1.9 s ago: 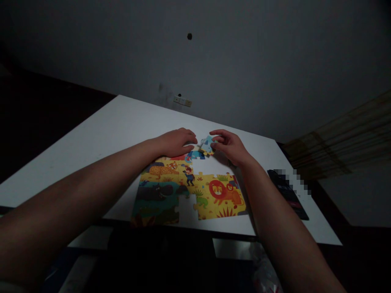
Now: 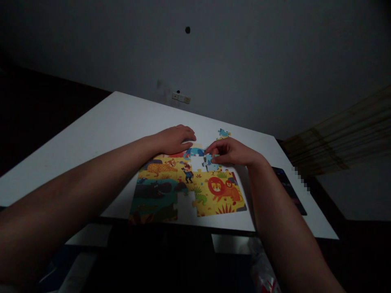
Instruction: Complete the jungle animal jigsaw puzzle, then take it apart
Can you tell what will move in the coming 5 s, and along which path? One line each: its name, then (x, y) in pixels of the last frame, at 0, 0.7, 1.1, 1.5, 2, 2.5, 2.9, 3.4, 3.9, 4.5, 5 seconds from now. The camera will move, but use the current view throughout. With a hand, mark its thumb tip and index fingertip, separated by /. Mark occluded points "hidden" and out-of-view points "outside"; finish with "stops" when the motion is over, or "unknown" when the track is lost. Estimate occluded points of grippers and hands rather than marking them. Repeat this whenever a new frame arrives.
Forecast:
blue elephant puzzle piece: (224, 133) (224, 133) (224, 133) (224, 133) (224, 133) (225, 135) (227, 132) (228, 135) (228, 134) (229, 133) (207, 150)
right hand: (210, 165)/(206, 157) (210, 164)/(205, 153) (211, 167)/(205, 155) (213, 172)/(203, 155) (227, 131)/(226, 131) (219, 138)/(221, 131) (223, 135)/(225, 132) (225, 136)/(231, 134) unknown

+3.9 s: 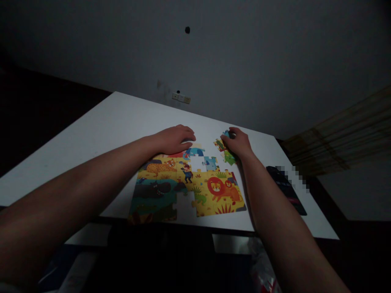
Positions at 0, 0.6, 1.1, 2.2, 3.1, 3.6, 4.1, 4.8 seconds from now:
partly assembled jungle jigsaw puzzle: (185, 179) (185, 179) (185, 179) (185, 179) (186, 179) (184, 179) (182, 177) (177, 174)
blue elephant puzzle piece: (228, 134) (228, 133) (206, 150) (197, 159) stops
yellow tree-trunk puzzle piece: (219, 145) (219, 145) hidden hidden (219, 143) (220, 144) (225, 129) (206, 145)
left hand: (191, 145)/(195, 142) (190, 145)/(195, 143) (191, 145)/(196, 143) (191, 145)/(196, 144) (201, 152)/(195, 143) (198, 152)/(196, 142) (195, 150)/(193, 137) (190, 148)/(190, 137)

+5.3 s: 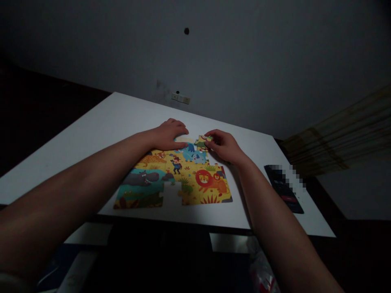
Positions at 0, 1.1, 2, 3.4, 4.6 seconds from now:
yellow tree-trunk puzzle piece: (203, 142) (211, 155) (211, 159) stops
green and yellow bush puzzle piece: (227, 156) (227, 156) (227, 156) (212, 144) (208, 141)
right hand: (202, 144)/(204, 139) (206, 152)/(208, 152) (227, 140)/(223, 137) (211, 143)/(208, 131) (209, 141)/(212, 138)

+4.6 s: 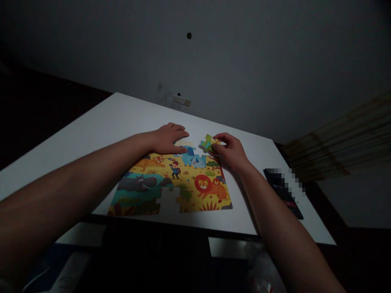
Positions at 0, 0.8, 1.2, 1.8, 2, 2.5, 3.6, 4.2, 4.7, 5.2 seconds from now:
green and yellow bush puzzle piece: (208, 144) (208, 144) (206, 148) (201, 148) (201, 148) (202, 148) (175, 181) (153, 192) (156, 192) (176, 191)
left hand: (188, 152)/(189, 137) (187, 152)/(188, 136) (187, 152)/(189, 136) (187, 152)/(189, 137) (188, 151)/(189, 137) (188, 151)/(189, 137) (186, 145)/(187, 134) (184, 141)/(186, 132) (184, 140)/(185, 132) (180, 137)/(182, 130)
right hand: (210, 144)/(213, 141) (209, 144)/(215, 133) (206, 145)/(207, 141) (202, 147)/(201, 142) (202, 147)/(201, 142) (203, 146)/(201, 141) (189, 174)/(187, 163) (179, 184)/(169, 173) (180, 188)/(171, 177) (169, 204)/(171, 174)

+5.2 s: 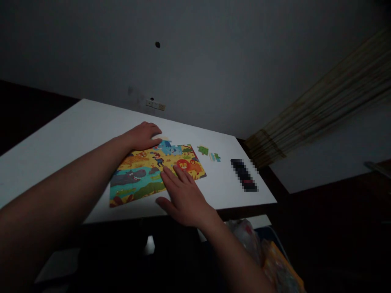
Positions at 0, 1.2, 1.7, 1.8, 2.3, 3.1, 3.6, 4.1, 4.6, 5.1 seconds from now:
green treetop corner puzzle piece: (203, 150) (203, 150) (203, 150) (203, 150) (203, 150) (198, 147) (188, 144) stops
left hand: (160, 141)/(161, 134) (161, 141)/(160, 135) (160, 141)/(161, 135) (160, 141)/(161, 135) (160, 141)/(160, 135) (161, 143)/(163, 139) (163, 147)/(165, 141) stops
right hand: (157, 200)/(156, 174) (233, 167)/(241, 158) unknown

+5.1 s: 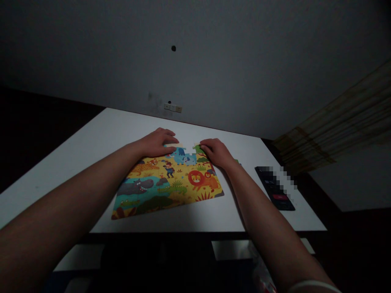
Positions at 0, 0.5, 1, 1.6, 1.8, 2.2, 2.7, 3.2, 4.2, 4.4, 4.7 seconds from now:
right hand: (201, 147)/(197, 148) (200, 150)/(199, 150) (203, 153)/(199, 151) (201, 152)/(201, 154) (202, 152)/(202, 153) (199, 151)/(204, 153) (198, 151)/(198, 149) (197, 150)/(199, 151) (234, 169)/(229, 158) (234, 168)/(228, 158) (230, 167)/(232, 163)

